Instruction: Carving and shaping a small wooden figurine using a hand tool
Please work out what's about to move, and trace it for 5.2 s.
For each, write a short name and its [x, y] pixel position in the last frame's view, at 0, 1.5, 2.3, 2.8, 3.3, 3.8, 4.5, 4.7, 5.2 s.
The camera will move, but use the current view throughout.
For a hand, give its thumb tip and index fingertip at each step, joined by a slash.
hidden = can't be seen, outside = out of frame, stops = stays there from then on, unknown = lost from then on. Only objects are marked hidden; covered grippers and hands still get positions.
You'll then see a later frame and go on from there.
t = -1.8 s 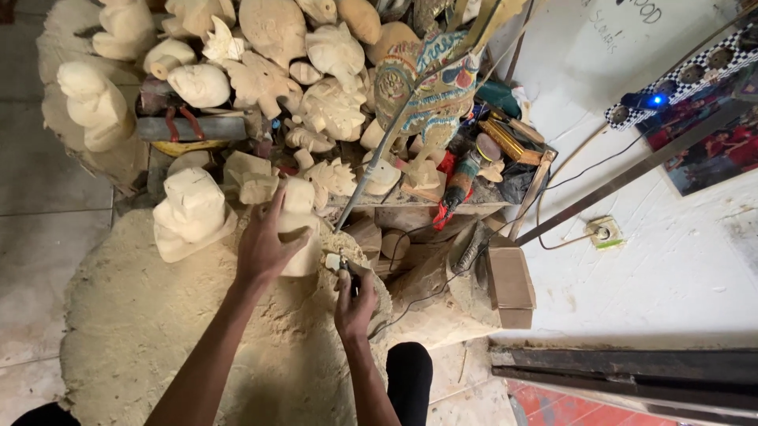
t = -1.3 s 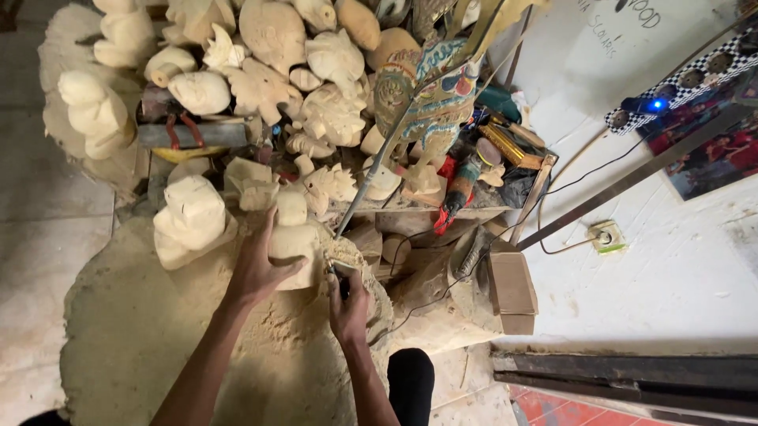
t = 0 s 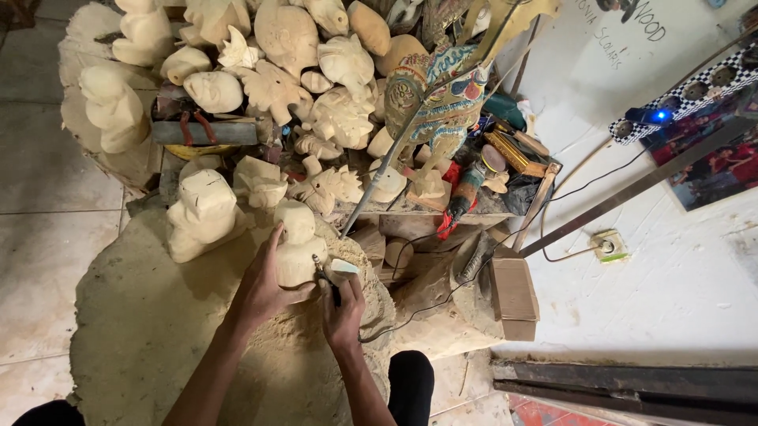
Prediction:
left hand: [313, 292]/[281, 224] [314, 289]/[278, 220] [314, 288]/[277, 220] [313, 286]/[274, 218] [314, 287]/[276, 217] [312, 290]/[280, 213] [306, 288]/[277, 208] stops
right hand: [322, 280]/[325, 274] [321, 279]/[323, 272] [332, 271]/[333, 266] [319, 281]/[321, 274] [327, 275]/[329, 272] [327, 270]/[328, 267] [319, 272]/[318, 265] stops

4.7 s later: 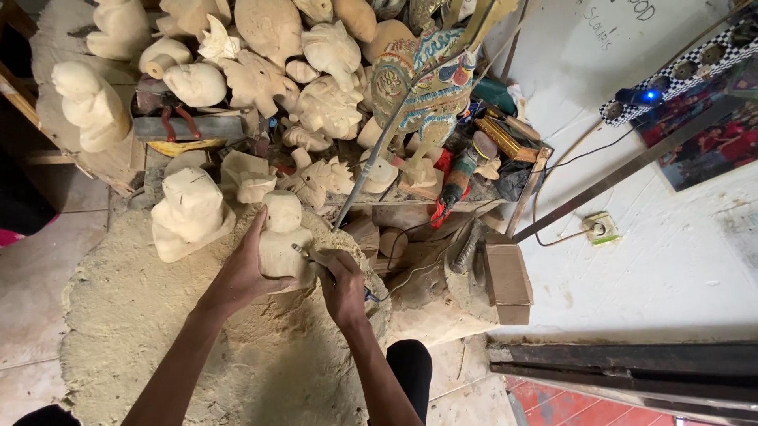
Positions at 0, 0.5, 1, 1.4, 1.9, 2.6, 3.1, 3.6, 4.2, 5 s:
black corded rotary carving tool: [324, 270] [321, 271] [327, 279] [326, 274] [326, 275] [320, 287] [330, 280] [336, 271] [331, 273] [327, 274]
left hand: [299, 284]/[265, 204] [299, 283]/[265, 204] [299, 282]/[264, 202] [302, 277]/[263, 198] [300, 277]/[263, 198] [281, 232]/[256, 206] [287, 243]/[256, 214] [306, 272]/[264, 221] [316, 286]/[283, 204] [276, 299]/[289, 220]
right hand: [312, 263]/[311, 254] [309, 266]/[308, 258] [308, 271]/[308, 268] [314, 266]/[314, 262] [314, 267]/[312, 261] [307, 278]/[305, 273] [314, 273]/[315, 266] [323, 263]/[325, 253] [320, 266]/[323, 263] [315, 266]/[318, 263]

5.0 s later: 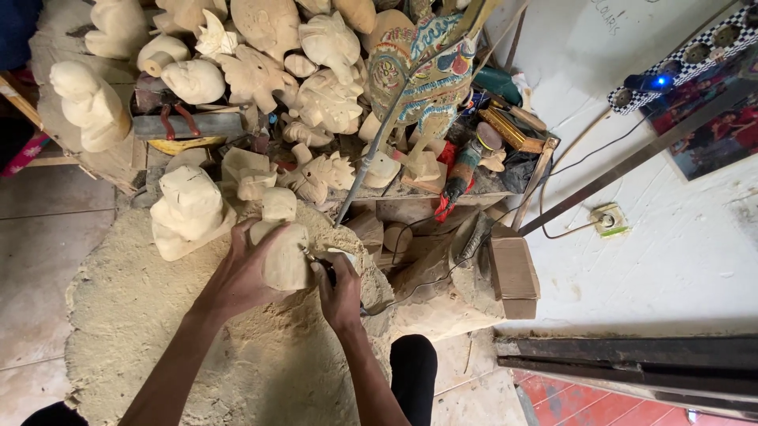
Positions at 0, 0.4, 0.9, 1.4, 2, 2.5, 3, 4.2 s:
left hand: [275, 296]/[287, 216] [289, 306]/[286, 228] [293, 308]/[282, 228] [291, 306]/[282, 228] [294, 307]/[282, 229] [297, 305]/[283, 227] [295, 309]/[282, 230] [294, 293]/[281, 223]

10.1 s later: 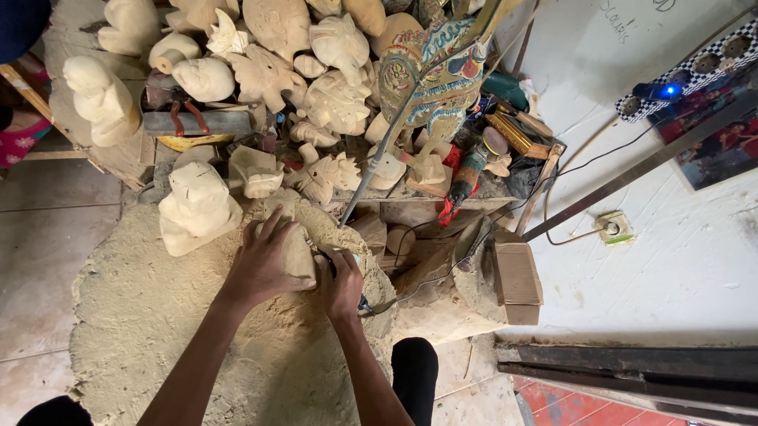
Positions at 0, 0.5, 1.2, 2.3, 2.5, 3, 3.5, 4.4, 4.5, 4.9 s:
left hand: [315, 286]/[295, 224] [316, 287]/[296, 226] [312, 286]/[294, 223] [314, 284]/[290, 218] [317, 286]/[294, 220] [315, 287]/[294, 220] [308, 288]/[296, 223] [307, 290]/[298, 222] [304, 292]/[297, 222] [304, 297]/[300, 223]

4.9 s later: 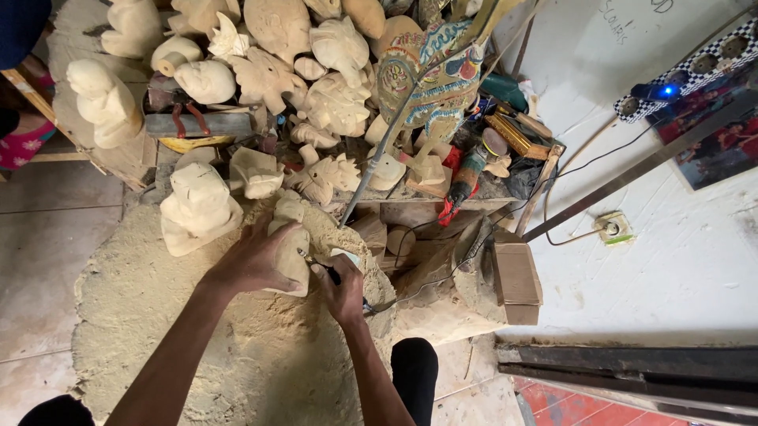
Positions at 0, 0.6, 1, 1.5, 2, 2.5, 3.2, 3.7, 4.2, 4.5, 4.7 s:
left hand: [303, 296]/[300, 223] [301, 298]/[301, 225] [304, 297]/[302, 223] [304, 295]/[301, 224] [303, 292]/[299, 225] [303, 292]/[298, 225] [306, 293]/[297, 226] [307, 293]/[297, 224] [296, 299]/[294, 220] [298, 296]/[284, 220] [298, 294]/[282, 221]

